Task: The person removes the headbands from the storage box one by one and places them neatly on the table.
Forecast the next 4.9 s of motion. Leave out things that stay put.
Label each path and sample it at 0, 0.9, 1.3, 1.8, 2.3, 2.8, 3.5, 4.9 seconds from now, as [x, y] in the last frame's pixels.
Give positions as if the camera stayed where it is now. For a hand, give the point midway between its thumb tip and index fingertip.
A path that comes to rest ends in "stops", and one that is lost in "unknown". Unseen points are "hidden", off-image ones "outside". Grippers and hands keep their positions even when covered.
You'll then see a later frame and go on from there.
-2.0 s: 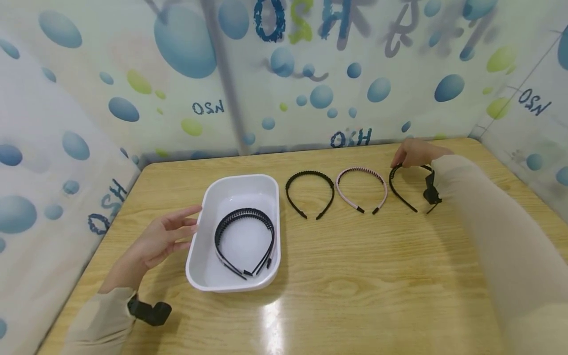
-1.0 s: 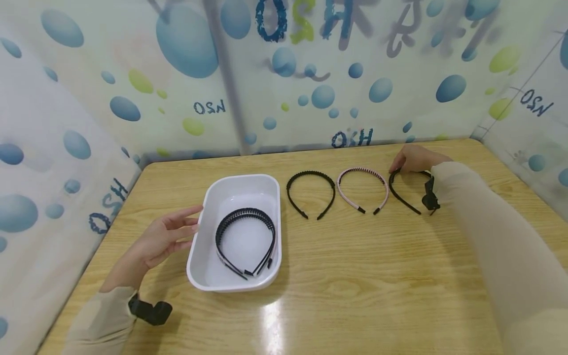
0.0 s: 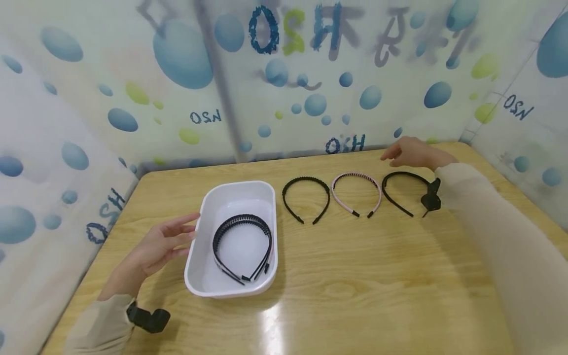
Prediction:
right hand: [381, 161] [329, 169] [301, 176] [264, 187] [243, 195] [231, 201] [225, 217] [224, 216]

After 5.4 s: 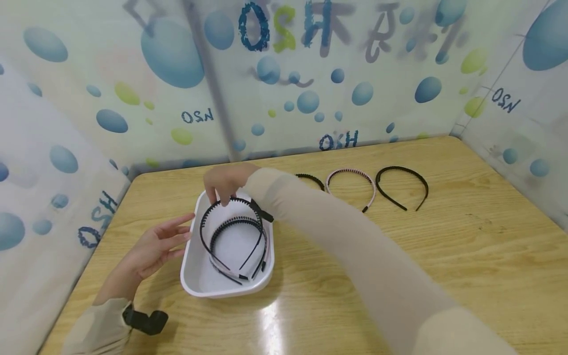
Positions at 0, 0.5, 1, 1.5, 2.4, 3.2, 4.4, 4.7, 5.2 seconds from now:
black toothed headband: [232, 232] [237, 223] [250, 215] [277, 213] [306, 230] [306, 251] [305, 257] stops
right hand: [215, 205] [220, 194] [232, 186] [258, 183] [286, 201] [288, 222] [287, 230] stops

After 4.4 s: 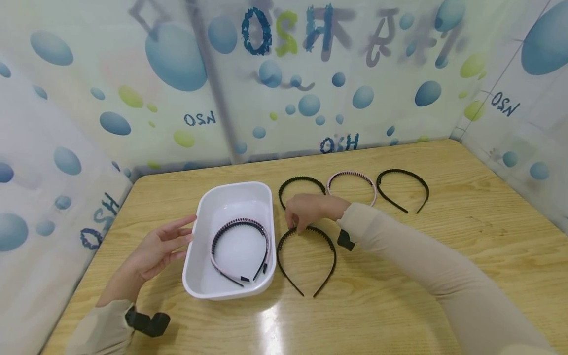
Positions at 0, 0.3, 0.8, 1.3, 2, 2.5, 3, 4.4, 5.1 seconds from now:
right hand: [288, 231] [288, 232] [288, 231] [278, 216] [257, 208] [243, 208] [227, 211] [227, 218] [226, 221]

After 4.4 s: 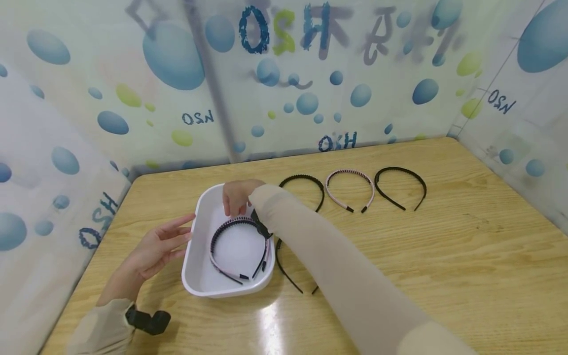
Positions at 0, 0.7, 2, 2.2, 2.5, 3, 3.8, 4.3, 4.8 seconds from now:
pink headband with black tips: [239, 248] [238, 247] [238, 244] [239, 243] [238, 240] [237, 233] [246, 219] [270, 216] [295, 217]
right hand: [226, 217] [225, 220] [222, 218] [224, 216] [224, 212] [222, 203] [228, 187] [251, 184] [277, 187]

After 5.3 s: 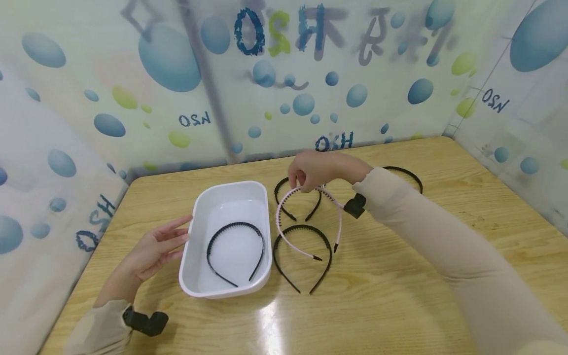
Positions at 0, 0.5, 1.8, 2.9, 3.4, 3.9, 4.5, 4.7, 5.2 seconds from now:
pink headband with black tips: [309, 221] [327, 224] [363, 243] [364, 250] stops
right hand: [292, 189] [310, 191] [348, 210] [348, 221] [349, 221] [347, 215] [321, 205] [307, 204] [277, 203]

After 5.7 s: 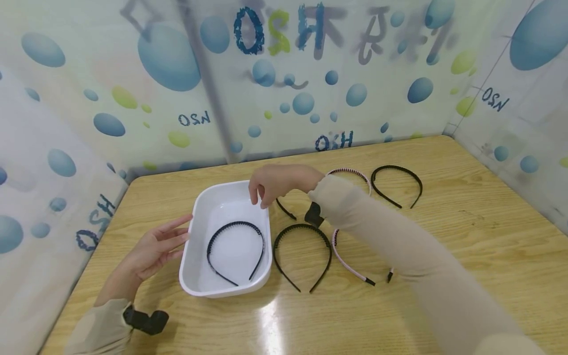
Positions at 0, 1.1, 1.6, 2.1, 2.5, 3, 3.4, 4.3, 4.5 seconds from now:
right hand: [254, 206] [221, 216] [215, 218] [218, 218] [221, 221] [225, 225] [224, 226] [222, 218] [221, 214]

